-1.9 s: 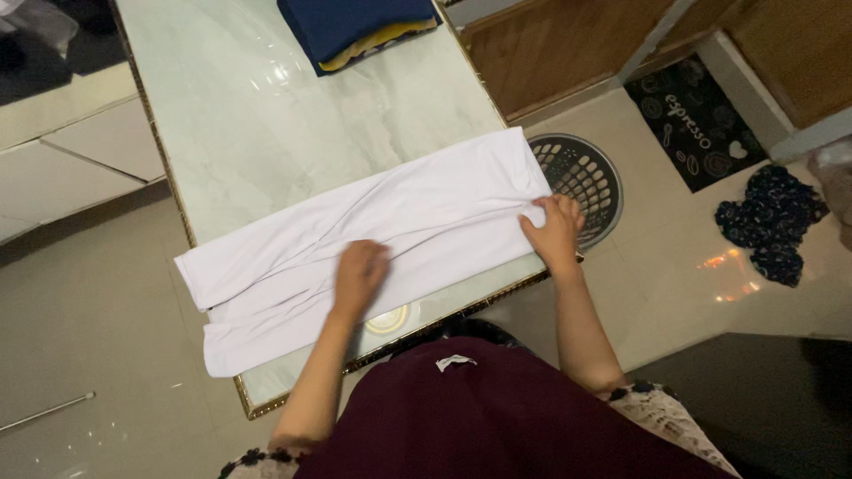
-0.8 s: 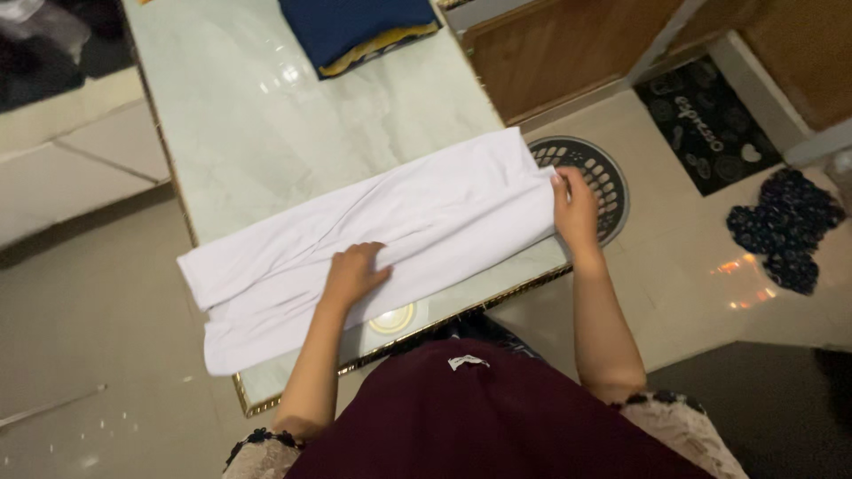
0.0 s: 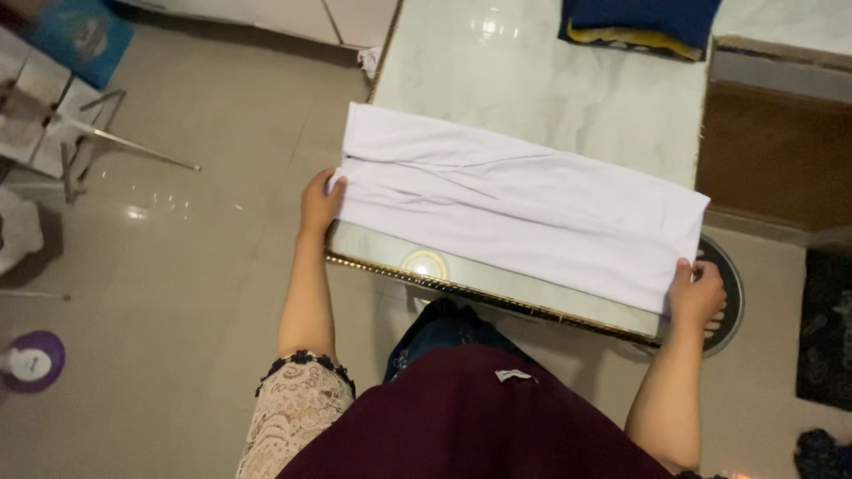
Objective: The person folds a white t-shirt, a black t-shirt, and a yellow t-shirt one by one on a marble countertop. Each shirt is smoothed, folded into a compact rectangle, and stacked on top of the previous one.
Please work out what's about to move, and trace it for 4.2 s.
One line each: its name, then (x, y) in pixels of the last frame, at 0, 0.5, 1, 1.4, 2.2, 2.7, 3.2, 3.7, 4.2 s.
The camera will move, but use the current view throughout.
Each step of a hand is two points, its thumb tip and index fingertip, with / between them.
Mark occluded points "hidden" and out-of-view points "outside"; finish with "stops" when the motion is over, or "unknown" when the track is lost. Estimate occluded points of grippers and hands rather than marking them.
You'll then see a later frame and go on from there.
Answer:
white t-shirt: (516, 209) (511, 209) (503, 213) (504, 216) (479, 208) (472, 209) (475, 212) (471, 217) (472, 205)
left hand: (342, 179)/(333, 170) (332, 167)/(328, 164) (466, 214)/(477, 183) (543, 245)/(550, 205) (543, 227)/(547, 210) (574, 268)/(579, 248) (585, 323)/(582, 310) (538, 160)/(534, 159) (569, 229)/(575, 202)
right hand: (682, 261)/(691, 268) (686, 267)/(692, 272) (562, 239)/(588, 220) (667, 287)/(696, 294) (560, 244)/(559, 222) (626, 191)/(627, 183) (607, 167)/(604, 169) (614, 209)/(634, 186) (615, 185)/(611, 172)

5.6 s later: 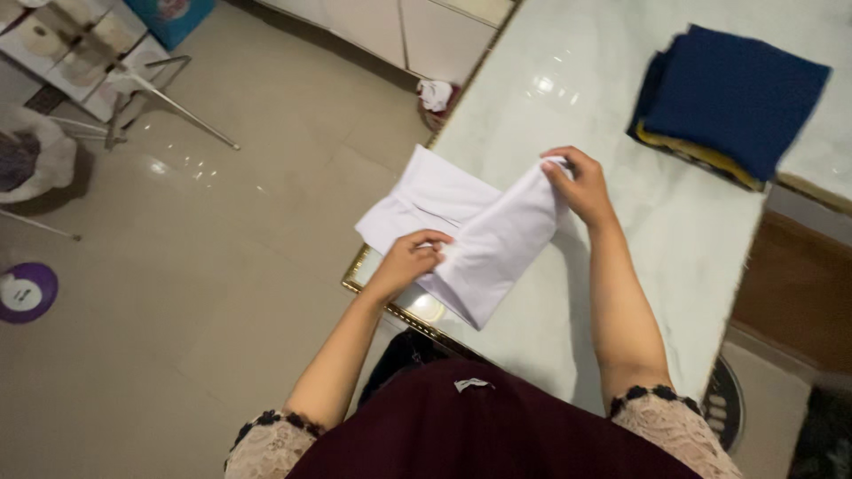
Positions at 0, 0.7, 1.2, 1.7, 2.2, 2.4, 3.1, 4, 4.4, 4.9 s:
white t-shirt: (473, 237) (433, 222) (491, 253) (493, 239) (500, 228) (501, 223) (498, 252) (775, 151) (791, 93) (790, 94)
left hand: (440, 262)/(449, 246) (376, 223)/(371, 221) (457, 182)/(449, 176) (477, 185)/(469, 150) (479, 177)/(470, 144) (473, 227)/(468, 188) (455, 257)/(444, 244) (734, 104)/(741, 85) (750, 57)/(743, 67) (754, 56)/(747, 36)
right hand: (545, 168)/(544, 162) (437, 165)/(453, 153) (554, 217)/(565, 225) (540, 196)/(558, 181) (550, 191)/(574, 172) (525, 226)/(553, 203) (534, 265)/(540, 259) (847, 187)/outside outside outside

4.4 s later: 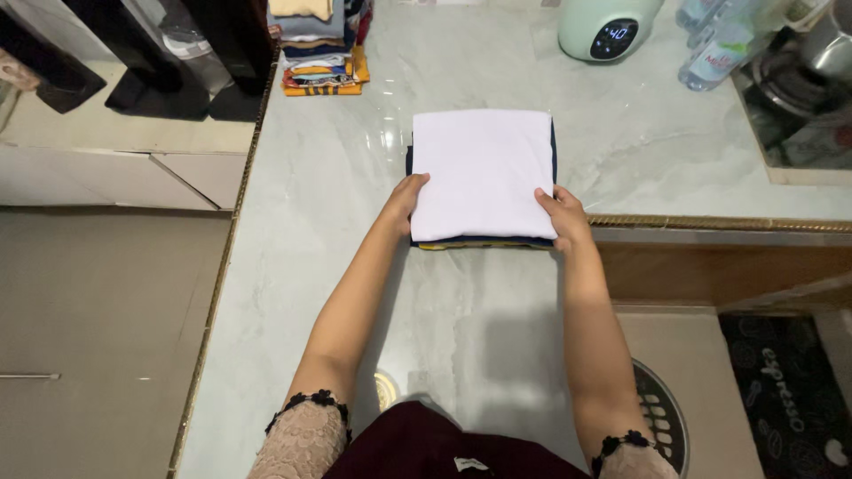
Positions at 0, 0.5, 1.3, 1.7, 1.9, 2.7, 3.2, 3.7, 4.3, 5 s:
white t-shirt: (483, 174) (484, 172) (602, 265) stops
left hand: (427, 171)/(434, 173) (432, 166)/(422, 147) (425, 387)/(432, 373) (453, 466)/(460, 455) (485, 468)/(489, 460) outside outside unknown
right hand: (536, 187)/(536, 185) (539, 169)/(537, 167) (533, 369)/(535, 356) outside outside outside unknown

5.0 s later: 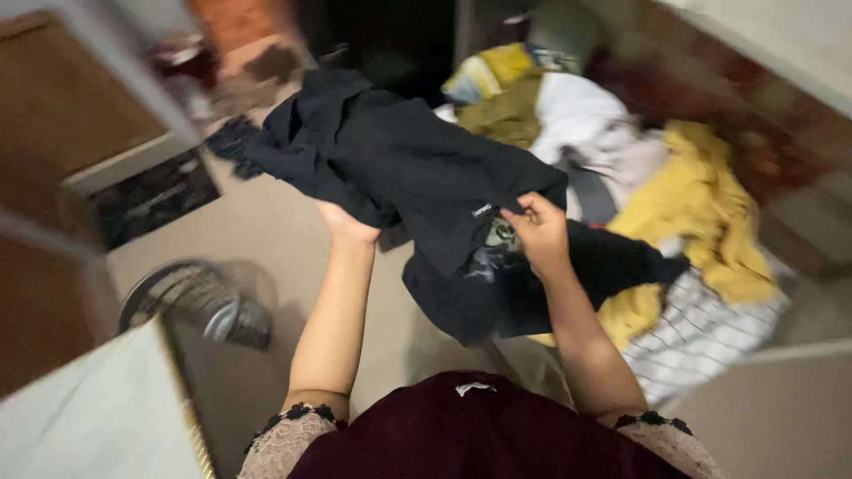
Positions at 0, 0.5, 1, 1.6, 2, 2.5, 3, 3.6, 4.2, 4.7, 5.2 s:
black printed t-shirt: (439, 200) (366, 249) (383, 248) (399, 245) (432, 243) (345, 233) (326, 239) (351, 249) (320, 228) (334, 242) (329, 215)
left hand: (312, 161)/(357, 128) (274, 271)/(275, 265) (299, 280)/(274, 279) (398, 296)/(409, 291) (332, 249)/(302, 241) (337, 184)/(332, 166) (304, 198)/(295, 190) (276, 263)/(276, 261) (318, 318)/(325, 280) (195, 228)/(189, 231) (342, 314)/(335, 309)
right hand: (506, 213)/(513, 211) (443, 162)/(436, 161) (425, 158)/(408, 162) (387, 147)/(377, 159) (420, 208)/(417, 217) (328, 189)/(317, 164) (308, 189)/(283, 145) (365, 180)/(362, 170) (427, 245)/(430, 240) (381, 146)/(381, 134) (315, 89)/(303, 77)

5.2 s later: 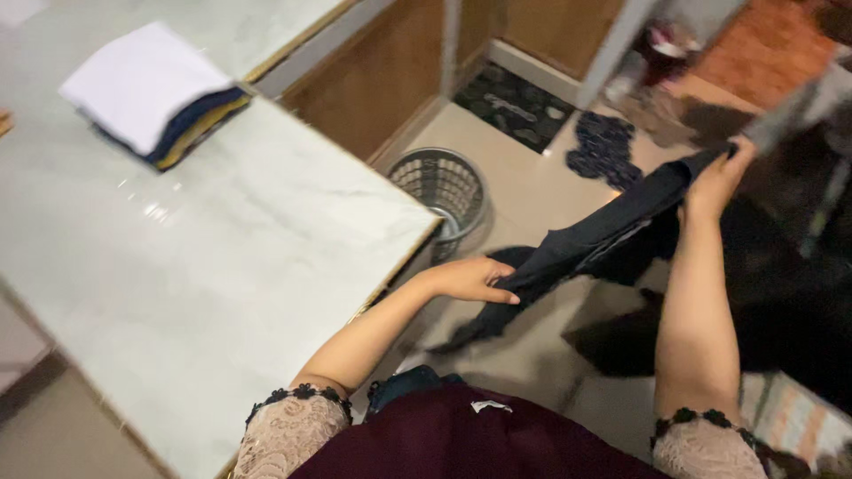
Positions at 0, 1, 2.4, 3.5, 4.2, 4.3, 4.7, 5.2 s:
black printed t-shirt: (592, 239) (290, 265) (290, 257) (278, 265) (268, 292) (270, 285) (284, 287) (256, 261)
left hand: (513, 308)/(510, 296) (216, 349)/(182, 338) (259, 421)/(224, 451) (244, 379)/(211, 378) (172, 346)/(147, 338) (174, 327)/(144, 314) (176, 254)/(153, 248) (175, 225)/(161, 213)
right hand: (723, 150)/(732, 133) (191, 294)/(166, 271) (458, 194)/(450, 210) (343, 273)/(327, 250) (244, 292)/(225, 271) (273, 271)/(255, 248) (314, 127)/(329, 121) (256, 145)/(257, 126)

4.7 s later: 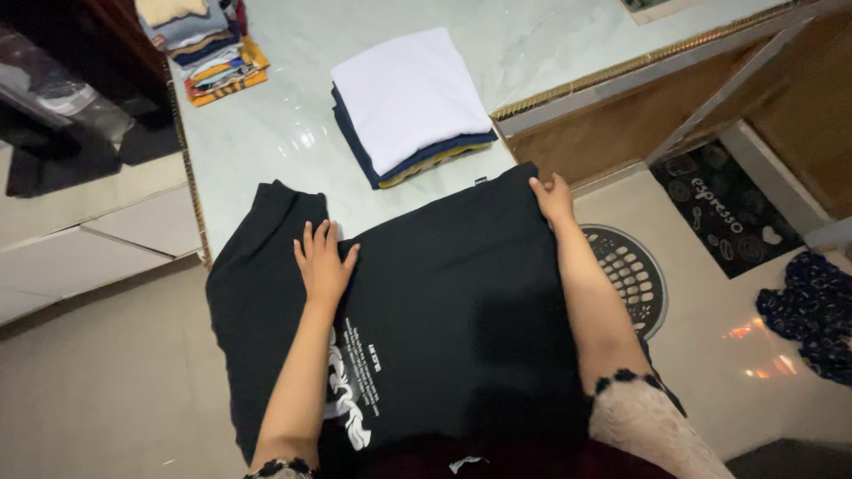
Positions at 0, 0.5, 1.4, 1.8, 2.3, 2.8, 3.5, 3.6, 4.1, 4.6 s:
black printed t-shirt: (426, 326) (421, 300) (426, 301) (433, 307) (442, 320) (455, 315) (440, 308) (435, 311) (414, 303) (396, 305)
left hand: (352, 249)/(335, 233) (366, 225)/(360, 209) (371, 233)/(362, 207) (371, 236)/(358, 208) (400, 364)/(377, 338) (359, 441)/(330, 430) outside outside (200, 439)/(197, 413) outside
right hand: (530, 174)/(546, 171) (472, 175)/(484, 158) (534, 189)/(559, 169) (547, 253)/(564, 223) (578, 293)/(594, 266) (601, 317)/(609, 286) (649, 323)/(631, 304) (650, 332)/(627, 305) (601, 242)/(598, 235) (371, 380)/(362, 358)

